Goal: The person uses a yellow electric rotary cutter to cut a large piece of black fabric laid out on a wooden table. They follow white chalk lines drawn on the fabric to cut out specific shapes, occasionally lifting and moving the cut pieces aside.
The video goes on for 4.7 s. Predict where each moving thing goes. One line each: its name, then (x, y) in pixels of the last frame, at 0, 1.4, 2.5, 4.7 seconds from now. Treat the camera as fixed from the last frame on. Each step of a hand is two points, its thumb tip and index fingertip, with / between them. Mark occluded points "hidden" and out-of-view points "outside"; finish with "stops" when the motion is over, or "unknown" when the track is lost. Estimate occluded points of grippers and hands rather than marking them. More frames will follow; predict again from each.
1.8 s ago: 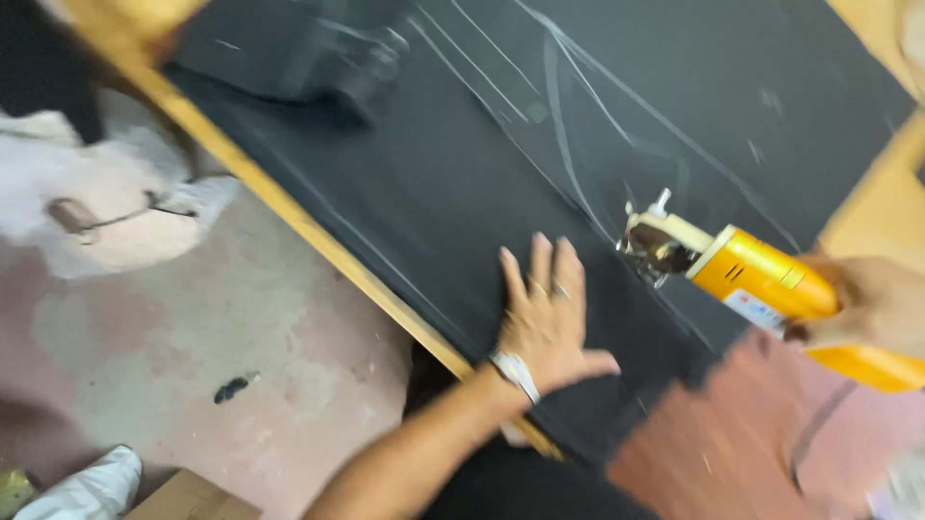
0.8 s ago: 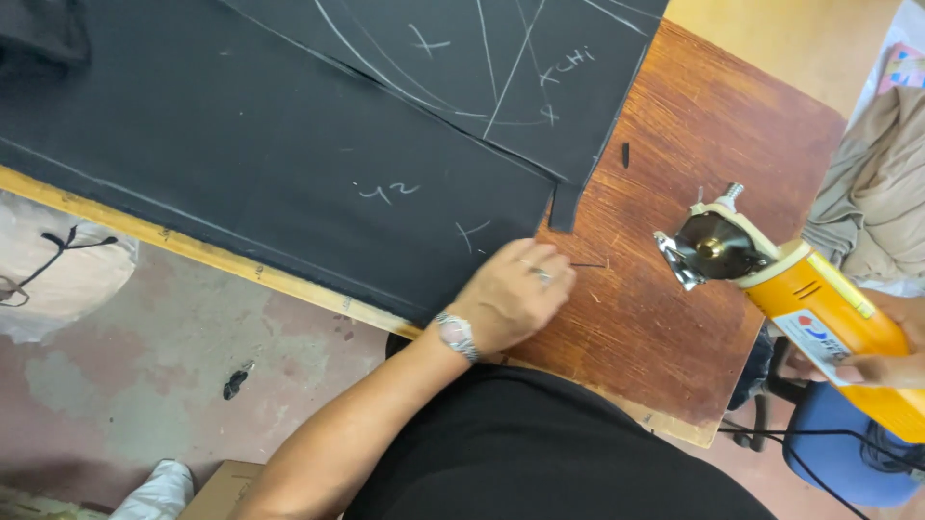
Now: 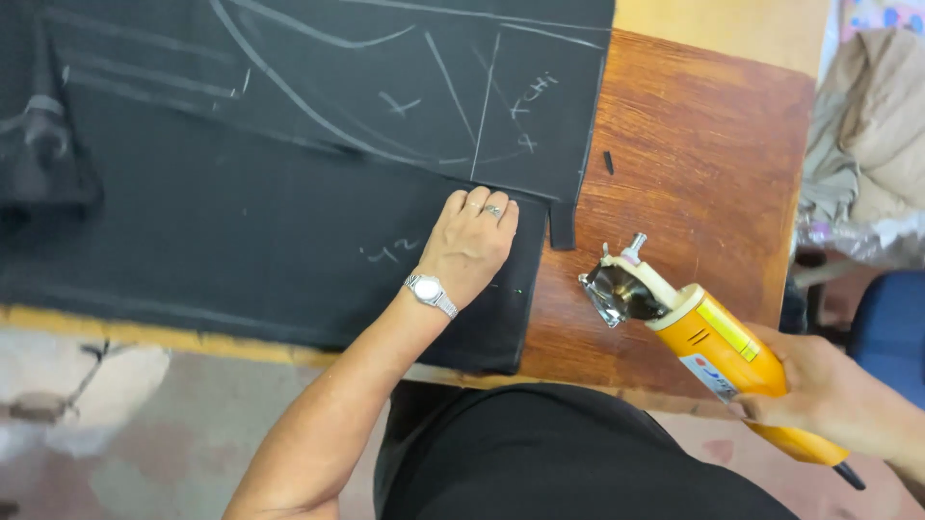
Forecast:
yellow electric rotary cutter: (715, 354) (578, 407) (581, 349) hidden
large black fabric with chalk lines: (303, 159) (299, 46) (285, 40) (349, 336)
left hand: (489, 208)/(503, 217) (489, 149)/(495, 167) (502, 196)/(511, 135) (438, 416)/(432, 417)
right hand: (733, 405)/(708, 356) (550, 446)/(583, 422) (548, 384)/(590, 361) unknown

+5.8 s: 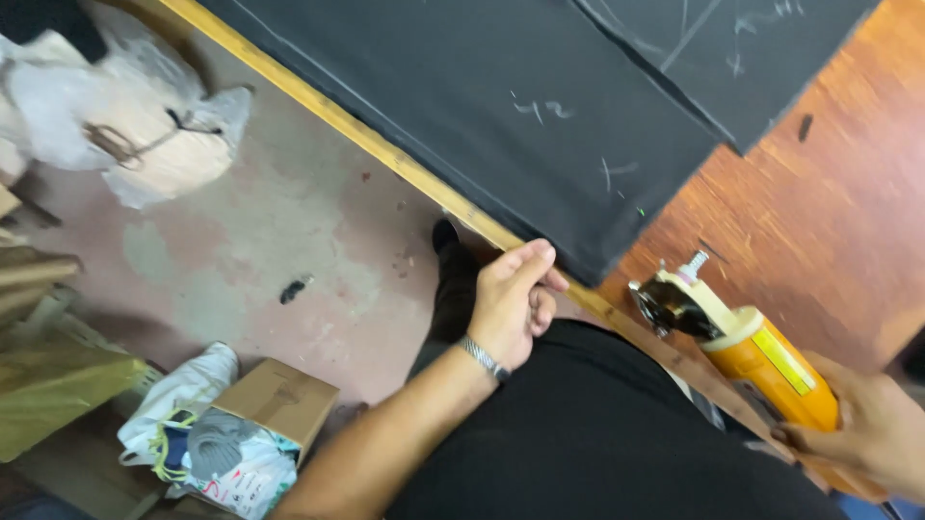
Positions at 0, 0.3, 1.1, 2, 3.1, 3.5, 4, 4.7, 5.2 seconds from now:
yellow electric rotary cutter: (752, 364) (752, 377) (735, 352) (731, 345) (737, 341) (722, 337) (710, 330) (666, 285) (622, 254)
large black fabric with chalk lines: (564, 94) (564, 94) (554, 138) (530, 142) (529, 148) (527, 144) (523, 140) (494, 97) (494, 97)
left hand: (547, 252)/(547, 245) (509, 247)/(499, 231) (586, 275)/(587, 306) (587, 284)/(582, 305) (591, 283)/(573, 310) (589, 285)/(584, 310) (592, 286)/(584, 313) (586, 294)/(591, 302) (589, 296)/(587, 310)
right hand: (769, 426)/(774, 357) (760, 437)/(763, 360) (747, 420)/(739, 343) (741, 409)/(746, 350) (746, 406)/(741, 333) (731, 400)/(729, 330) (715, 393)/(727, 330) (672, 351)/(682, 286) (635, 318)/(643, 270)

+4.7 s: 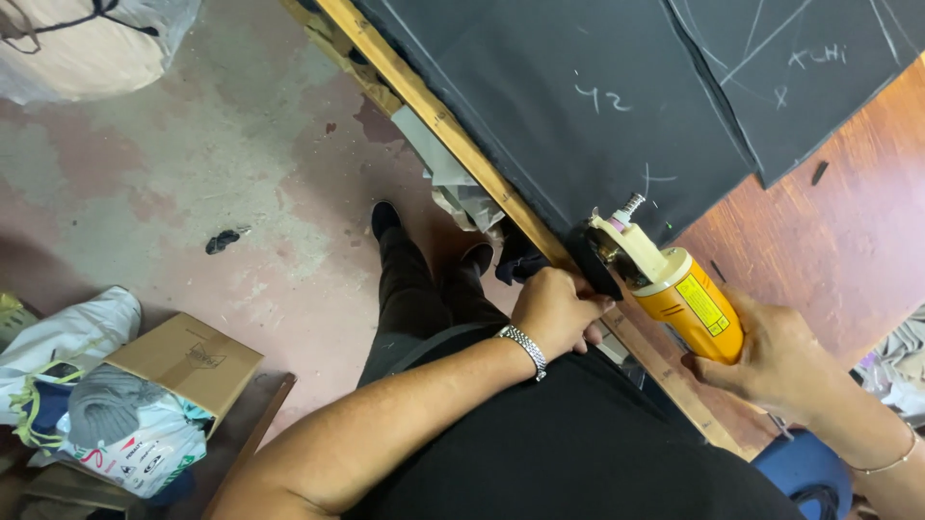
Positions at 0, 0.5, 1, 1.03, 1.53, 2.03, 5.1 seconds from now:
yellow electric rotary cutter: (679, 300) (651, 265) (616, 220) (614, 218) (556, 147) (492, 74) (751, 121)
narrow black fabric strip: (596, 270) (587, 261) (579, 246) (578, 247) (555, 219) (542, 212) (279, 209)
left hand: (612, 300)/(612, 307) (614, 302)/(606, 315) (617, 305)/(598, 337) (618, 305)/(596, 339) (617, 308)/(592, 341) (616, 311)/(578, 333) (320, 227)/(329, 177)
right hand: (680, 366)/(692, 303) (657, 330)/(667, 283) (627, 281)/(625, 215) (624, 277)/(622, 213) (563, 209)/(574, 173) (497, 133)/(530, 111) (743, 193)/(704, 140)

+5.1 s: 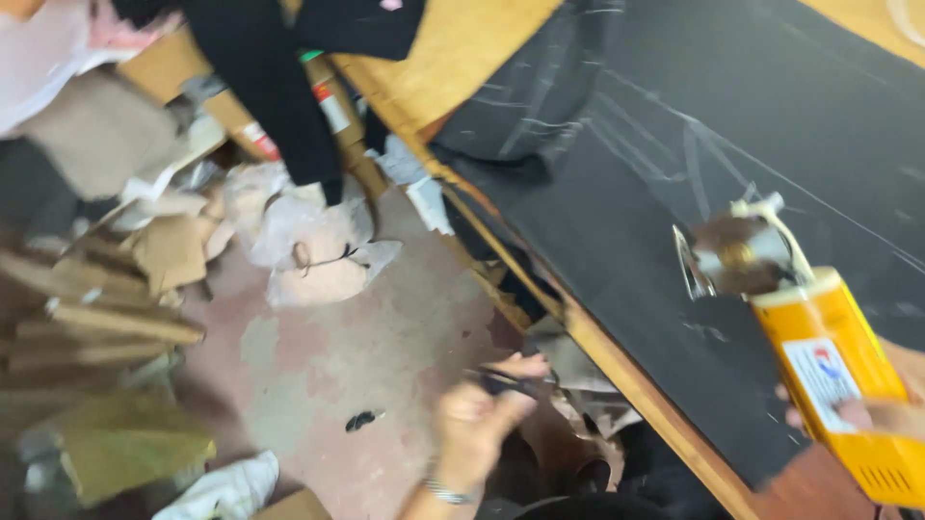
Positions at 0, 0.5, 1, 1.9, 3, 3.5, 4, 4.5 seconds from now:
yellow electric rotary cutter: (817, 354) outside outside outside hidden outside outside outside
narrow black fabric strip: (506, 378) (583, 378) outside outside hidden hidden hidden hidden
left hand: (528, 390)/(532, 364) (576, 461)/(592, 403) unknown
right hand: (827, 407)/(786, 365) outside outside outside unknown

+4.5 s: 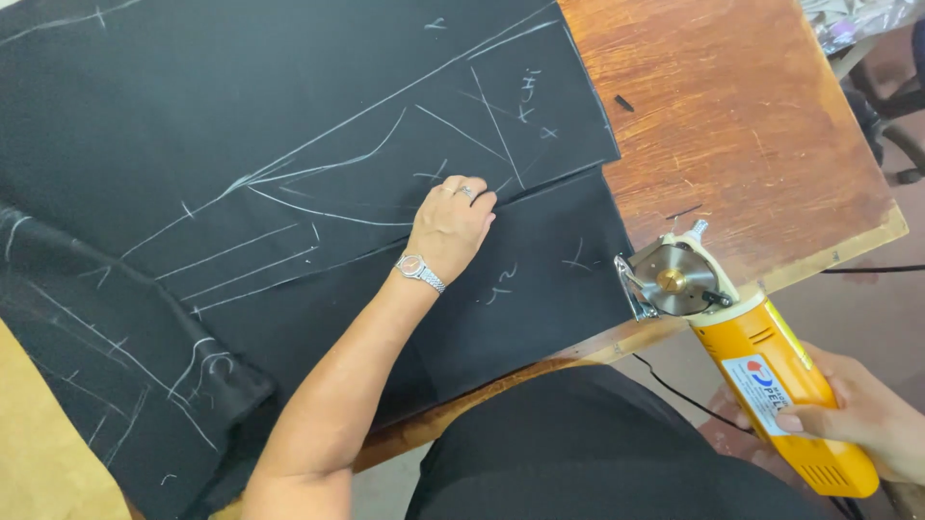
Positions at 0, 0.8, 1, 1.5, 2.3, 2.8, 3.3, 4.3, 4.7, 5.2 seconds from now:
yellow electric rotary cutter: (754, 368) (718, 315) (708, 308) (691, 308) (662, 301) (629, 275) (607, 267) (579, 231) (561, 192) (540, 150)
large black fabric with chalk lines: (289, 209) (289, 209) (289, 209) (289, 209) (294, 186) (305, 195) (259, 172) stops
left hand: (479, 211)/(490, 194) (467, 200)/(481, 204) (462, 207)/(486, 207) (468, 188)/(487, 198) (464, 163)/(492, 143) (493, 178)/(502, 184) (485, 177)/(494, 190) (479, 188)/(488, 210) (488, 189)/(496, 197) (496, 194)/(497, 202)
right hand: (773, 418)/(738, 376) (730, 363)/(707, 315) (720, 362)/(699, 320) (703, 345)/(674, 306) (664, 341)/(652, 310) (623, 316)/(642, 274) (592, 306)/(623, 271) (560, 268)/(597, 242) (545, 232)/(577, 210) (526, 193)/(557, 170)

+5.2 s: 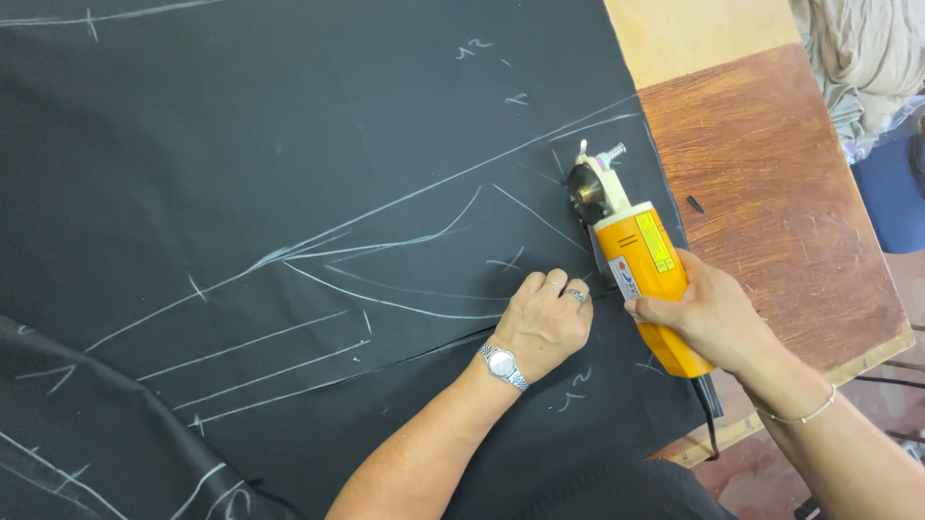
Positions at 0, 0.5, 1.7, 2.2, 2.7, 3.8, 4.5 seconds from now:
yellow electric rotary cutter: (637, 257) (622, 220) (636, 240) (747, 351) hidden (752, 66) (716, 65)
left hand: (575, 293)/(578, 303) (579, 305)/(578, 311) (559, 288)/(573, 314) (561, 292)/(576, 319) (643, 290)/(638, 256) (678, 199)/(656, 153) (679, 198)/(664, 153)
right hand: (627, 305)/(648, 277) (612, 266)/(633, 238) (632, 287)/(650, 261) (761, 401)/(742, 373) unknown

